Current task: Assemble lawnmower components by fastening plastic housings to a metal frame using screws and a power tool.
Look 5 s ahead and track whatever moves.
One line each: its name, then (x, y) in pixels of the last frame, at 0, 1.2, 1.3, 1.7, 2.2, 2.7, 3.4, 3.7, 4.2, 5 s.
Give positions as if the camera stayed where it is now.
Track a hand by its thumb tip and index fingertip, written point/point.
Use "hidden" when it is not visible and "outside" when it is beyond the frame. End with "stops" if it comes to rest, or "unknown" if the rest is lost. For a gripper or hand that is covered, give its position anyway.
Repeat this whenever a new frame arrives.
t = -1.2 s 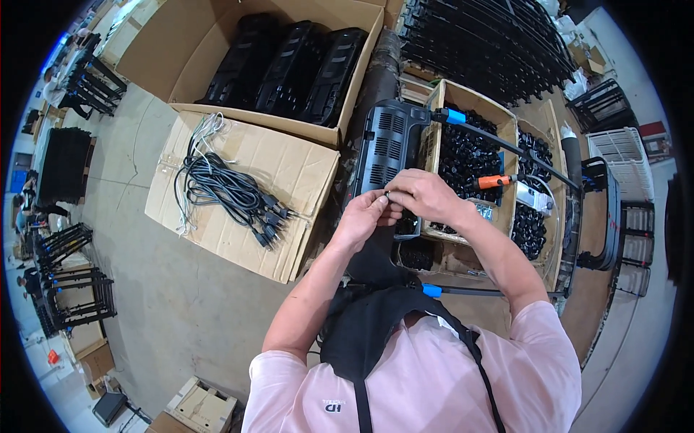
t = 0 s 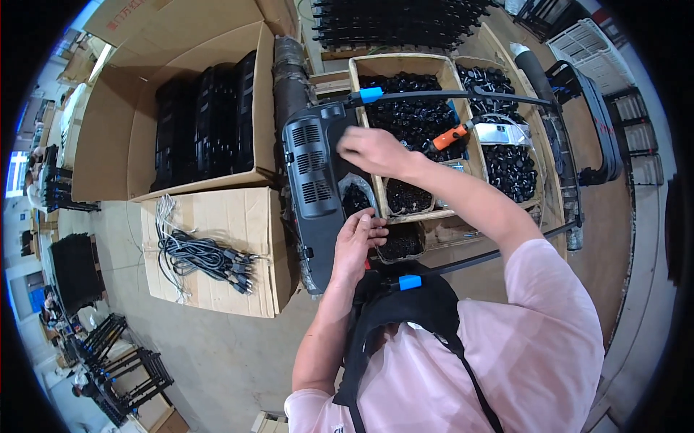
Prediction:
orange pneumatic screwdriver: (451, 136) (451, 136) (451, 136) (454, 138) (439, 135) (471, 142) (420, 152) (416, 149) (377, 140) (314, 118)
handful of small black screws: hidden hidden (395, 192) (417, 194) (411, 205) (399, 198) (365, 184) (363, 178) hidden hidden
left hand: (366, 214)/(374, 211) (392, 177)/(403, 177) (394, 178)/(402, 178) (410, 179)/(417, 181) (412, 188)/(418, 192) (394, 177)/(401, 178) (350, 163)/(360, 161) (347, 161)/(356, 157) (335, 169)/(351, 167) (344, 196)/(359, 195)
right hand: (348, 161)/(348, 155) (415, 189)/(408, 185) (427, 175)/(424, 168) (435, 139)/(441, 138) (420, 145)/(426, 133) (445, 150)/(450, 126) (402, 161)/(404, 129) (398, 158)/(402, 126) (358, 151)/(363, 118) (299, 134)/(304, 106)

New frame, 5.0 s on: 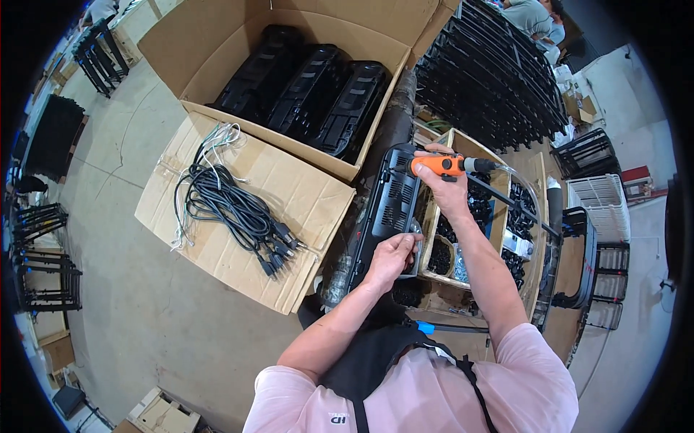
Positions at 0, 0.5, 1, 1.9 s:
orange pneumatic screwdriver: (440, 166) (424, 145) (423, 145) (455, 195)
left hand: (411, 235)/(422, 241) (402, 224)/(409, 226) (390, 204)/(401, 206) (384, 197)/(396, 194)
right hand: (419, 167)/(429, 148) (402, 159)/(407, 140) (400, 159)/(404, 139) (434, 200)/(438, 175)

